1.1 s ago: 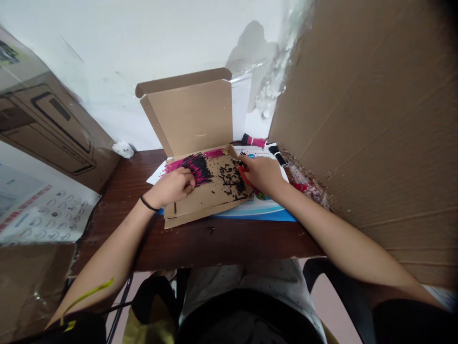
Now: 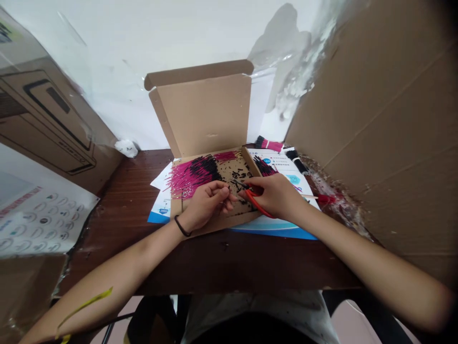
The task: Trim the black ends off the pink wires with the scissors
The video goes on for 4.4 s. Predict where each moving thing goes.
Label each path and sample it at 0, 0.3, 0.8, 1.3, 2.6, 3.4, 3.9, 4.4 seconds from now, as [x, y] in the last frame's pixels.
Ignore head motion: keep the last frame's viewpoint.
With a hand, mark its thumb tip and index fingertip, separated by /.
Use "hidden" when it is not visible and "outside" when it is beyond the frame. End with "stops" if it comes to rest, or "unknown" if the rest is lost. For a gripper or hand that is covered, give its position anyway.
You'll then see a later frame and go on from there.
right hand: [242, 192]/[243, 190] [240, 194]/[243, 193] [236, 197]/[244, 199] [238, 196]/[249, 200] [236, 193]/[244, 192] [242, 194]/[250, 192] [242, 196]/[251, 192] [250, 185]/[245, 188]

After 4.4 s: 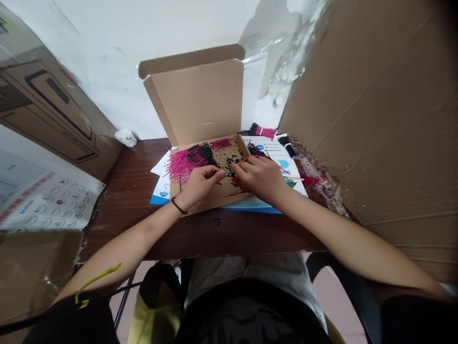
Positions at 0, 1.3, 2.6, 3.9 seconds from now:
pink wire with black end: [225, 172] [218, 169] [216, 170] [221, 170]
left hand: [226, 171]/[223, 178] [219, 175]/[218, 166] [218, 166]/[217, 170] [222, 171]/[221, 174]
right hand: [240, 168]/[237, 172] [246, 167]/[245, 167] [237, 170]/[230, 161] [230, 178]/[227, 172]

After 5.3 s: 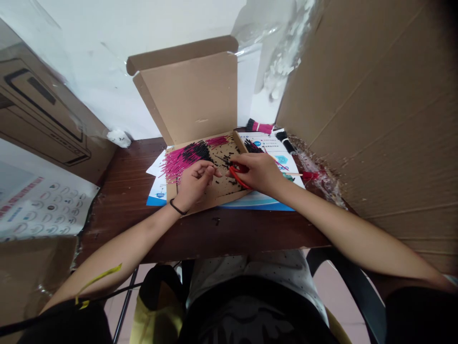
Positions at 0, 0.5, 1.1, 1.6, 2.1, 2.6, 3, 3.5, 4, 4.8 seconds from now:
red-handled scissors: [236, 172] [233, 176] [234, 175] [236, 170] [247, 159] [261, 145] [264, 154] [263, 158] [255, 163] [255, 161]
left hand: [215, 166]/[215, 169] [214, 166]/[214, 169] [216, 168]/[216, 171] [212, 165]/[213, 167] [193, 150]/[199, 162] [185, 147]/[191, 161] [198, 164]/[191, 172] [206, 173]/[208, 176] [214, 172]/[212, 173] [208, 161]/[207, 164]
right hand: [226, 172]/[228, 166] [223, 178]/[225, 169] [228, 173]/[227, 168] [224, 171]/[226, 163] [243, 156]/[238, 152] [246, 145]/[255, 149] [253, 139]/[250, 161] [248, 147]/[249, 170] [241, 154]/[245, 170] [240, 143]/[237, 164]

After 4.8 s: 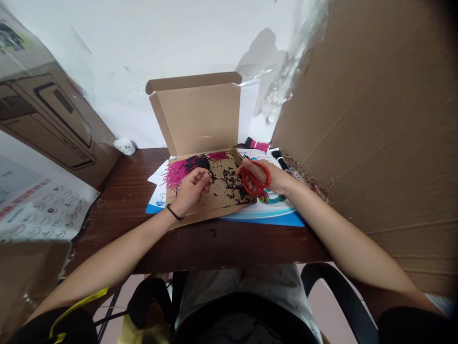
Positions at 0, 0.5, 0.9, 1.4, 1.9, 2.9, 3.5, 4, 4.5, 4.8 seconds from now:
red-handled scissors: [253, 177] [235, 186] [232, 190] stops
pink wire with black end: [210, 176] [215, 177] [216, 179] stops
left hand: [210, 174]/[209, 177] [214, 178]/[213, 181] [215, 180]/[214, 181] [216, 181]/[217, 184] [215, 179]/[217, 185] [216, 180]/[216, 184] stops
right hand: [240, 160]/[237, 178] [226, 185]/[226, 175] [222, 191]/[223, 180] [222, 193]/[222, 181] [224, 188]/[225, 179] [222, 191]/[225, 182] stops

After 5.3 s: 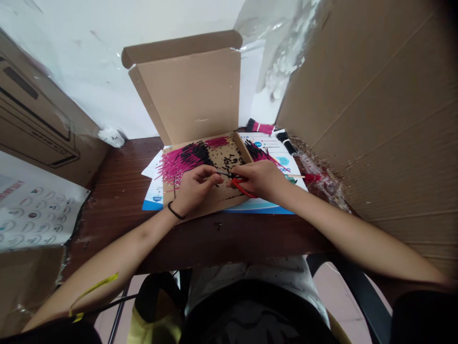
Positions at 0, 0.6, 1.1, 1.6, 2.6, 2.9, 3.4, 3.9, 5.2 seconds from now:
left hand: [222, 175]/[218, 175] [221, 174]/[217, 173] [222, 174]/[217, 175] [222, 176]/[219, 175] [222, 176]/[218, 174] [220, 174]/[217, 174] [221, 174]/[218, 175] [219, 169]/[218, 172] [215, 167]/[220, 168]
right hand: [226, 184]/[233, 178] [224, 182]/[229, 174] [225, 177]/[234, 175] [226, 181]/[234, 178] [224, 183]/[232, 179] [226, 179]/[231, 173] [227, 178]/[235, 174] [219, 188]/[216, 166] [218, 188]/[219, 179]

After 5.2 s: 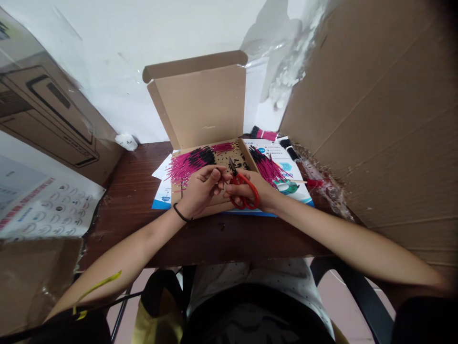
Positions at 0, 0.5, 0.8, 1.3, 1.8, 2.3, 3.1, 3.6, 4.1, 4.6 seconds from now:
left hand: [221, 170]/[225, 171] [224, 172]/[224, 173] [226, 175]/[226, 176] stops
right hand: [223, 189]/[224, 181] [230, 179]/[231, 168] [230, 182]/[231, 172] [229, 185]/[230, 174] [230, 181]/[233, 174] [231, 183]/[235, 176] [228, 184]/[232, 176] [231, 180]/[236, 177] [231, 184]/[235, 179] [230, 184]/[233, 177]

